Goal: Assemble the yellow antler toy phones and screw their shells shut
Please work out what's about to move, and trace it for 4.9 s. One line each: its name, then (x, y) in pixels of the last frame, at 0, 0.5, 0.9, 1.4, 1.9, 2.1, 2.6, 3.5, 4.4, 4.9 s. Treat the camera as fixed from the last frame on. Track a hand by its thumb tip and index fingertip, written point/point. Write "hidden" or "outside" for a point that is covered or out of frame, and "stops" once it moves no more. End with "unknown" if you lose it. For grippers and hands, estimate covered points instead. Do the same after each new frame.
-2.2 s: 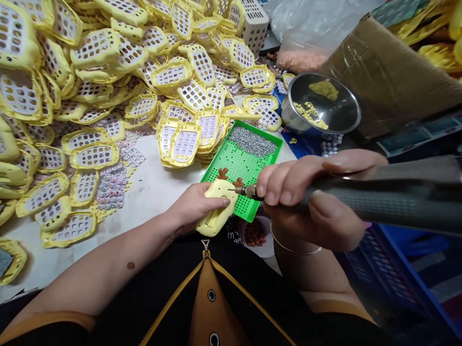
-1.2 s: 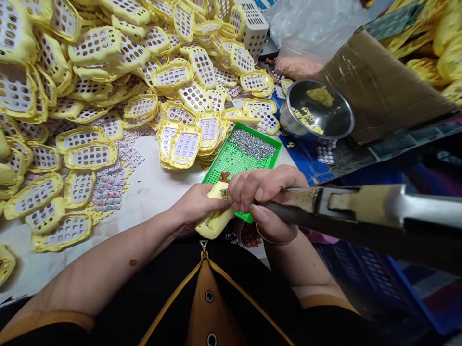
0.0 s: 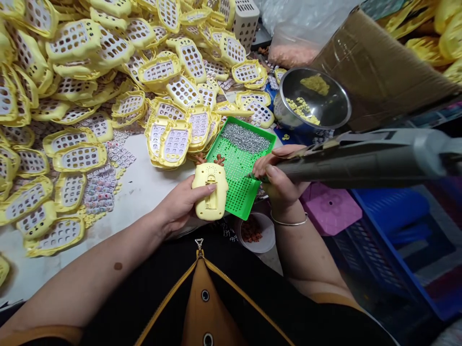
electric screwdriver: (354, 161) (372, 265) (355, 273) (386, 272) (349, 172) (346, 168) (362, 213) (338, 233) hidden hidden
yellow antler toy phone: (210, 191) (211, 192) (213, 191) (213, 191) (213, 191) (213, 190) (214, 191) (214, 193) (221, 190) (148, 221)
left hand: (220, 187)/(218, 175) (222, 189)/(222, 176) (223, 188)/(218, 175) (222, 187)/(223, 177) (222, 186)/(222, 177) (222, 185)/(222, 176) (219, 181)/(221, 175) (222, 187)/(222, 176) (233, 182)/(228, 173) (128, 226)/(153, 199)
right hand: (269, 170)/(279, 154) (312, 278)/(340, 257) (261, 263)/(274, 268) (320, 283)/(331, 276) (269, 175)/(277, 161) (267, 176)/(274, 160) (309, 214)/(329, 195) (256, 251)/(270, 234) (260, 320)/(285, 339) unknown

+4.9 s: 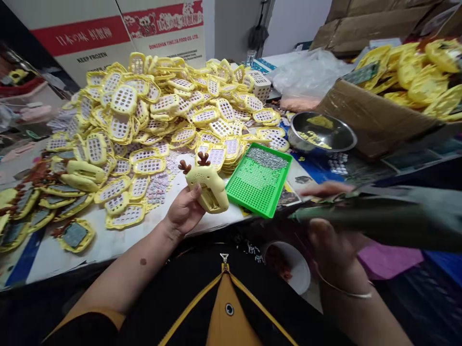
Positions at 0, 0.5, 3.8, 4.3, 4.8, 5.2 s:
electric screwdriver: (346, 212) (306, 191) stops
yellow antler toy phone: (209, 188) (179, 218) (145, 216) (155, 210) (144, 215) (138, 223)
left hand: (202, 184)/(210, 179) (180, 232)/(177, 206) (142, 207)/(147, 198) (148, 210)/(155, 199) (115, 220)/(142, 194) (132, 221)/(144, 203)

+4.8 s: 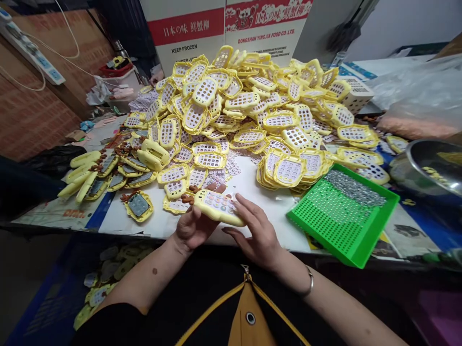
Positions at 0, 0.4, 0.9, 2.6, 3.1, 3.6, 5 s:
yellow antler toy phone: (219, 208) (210, 214) (205, 217) hidden hidden hidden hidden
yellow antler back shell with circuit board: (139, 205) (139, 205) (139, 205) hidden (179, 223) (233, 203) (226, 208)
yellow front shell with white keypad: (289, 170) (289, 170) (289, 170) (289, 170) (289, 170) (289, 170) (250, 209)
left hand: (199, 206)/(215, 185) (210, 211)/(213, 194) (207, 215)/(207, 205) unknown
right hand: (230, 226)/(233, 204) (216, 225)/(215, 209) (211, 230)/(208, 212) unknown

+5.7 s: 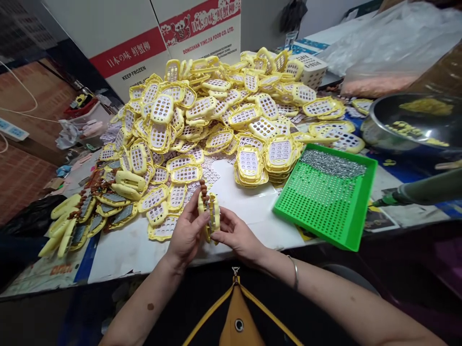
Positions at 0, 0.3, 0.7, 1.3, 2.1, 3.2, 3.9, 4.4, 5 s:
yellow antler back shell with circuit board: (204, 215) (212, 216) (217, 231) (215, 223) (234, 228) (232, 227) (229, 233) (235, 230) (212, 216)
yellow front shell with white keypad: (215, 217) (218, 218) (209, 231) (215, 218) (234, 224) (232, 224) (229, 228) (236, 227) (214, 212)
left hand: (210, 210)/(201, 190) (220, 214)/(210, 190) (213, 216)/(217, 204) (217, 223)/(217, 214) (225, 234)/(238, 224) (228, 232)/(232, 218) (221, 236)/(230, 224) (225, 234)/(237, 225) (210, 223)/(219, 208)
right hand: (210, 236)/(211, 207) (211, 239)/(214, 207) (223, 243)/(210, 236) (224, 228)/(225, 227) (231, 229)/(236, 224) (241, 228)/(237, 221) (232, 238)/(228, 222) (231, 233)/(231, 224) (218, 241)/(230, 241)

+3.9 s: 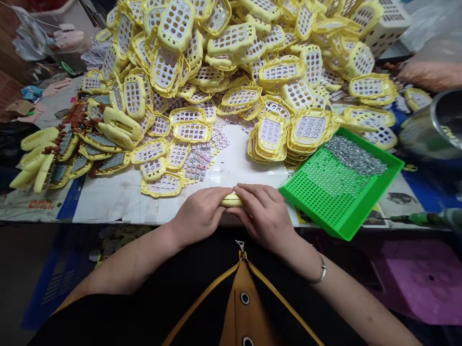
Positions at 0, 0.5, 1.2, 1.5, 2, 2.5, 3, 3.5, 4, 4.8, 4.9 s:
electric screwdriver: (433, 219) (433, 219) (433, 219) (433, 219) (433, 219) (433, 219) outside outside outside outside outside
yellow antler back shell with circuit board: (232, 202) (241, 200) (218, 181) (231, 185) (234, 184) (280, 206) (319, 211) (315, 206) (317, 202) stops
yellow front shell with white keypad: (232, 197) (241, 197) (222, 178) (234, 183) (237, 181) (280, 206) (319, 211) (315, 206) (317, 202) stops
left hand: (223, 203)/(235, 193) (228, 202)/(242, 196) (219, 187)/(226, 175) (229, 189)/(237, 182) (226, 173)/(232, 169) (287, 202)/(286, 195) (341, 207)/(325, 199) (337, 202)/(325, 197) (342, 199)/(327, 191) (353, 198)/(333, 189) (352, 197)/(332, 188)
right hand: (234, 207)/(234, 191) (235, 202)/(237, 193) (220, 208)/(230, 209) (236, 209)/(245, 202) (238, 210)/(249, 207) unknown

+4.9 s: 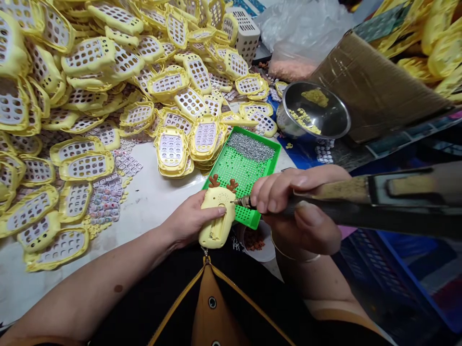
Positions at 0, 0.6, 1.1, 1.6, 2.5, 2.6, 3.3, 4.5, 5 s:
electric screwdriver: hidden hidden (364, 172) (352, 167) hidden hidden (382, 188) hidden hidden
yellow antler back shell with circuit board: (217, 217) (217, 215) (216, 213) (216, 213) (216, 218) (215, 217) (216, 209) (216, 202) (217, 203)
yellow front shell with white keypad: (217, 217) (217, 215) (216, 213) (216, 213) (216, 218) (215, 217) (216, 209) (216, 202) (217, 203)
left hand: (232, 208)/(229, 196) (232, 206)/(230, 199) (230, 204)/(229, 197) (231, 204)/(229, 197) (232, 209)/(228, 205) (233, 209)/(229, 206) (229, 198)/(229, 191) (223, 188)/(222, 178) (224, 191)/(221, 180)
right hand: (298, 209)/(302, 195) (307, 231)/(307, 217) (285, 179)/(291, 167) (276, 177)/(280, 167) (264, 207)/(267, 190) (248, 212)/(255, 205) (290, 188)/(297, 175) (373, 291)/(369, 264) (365, 325)/(357, 296)

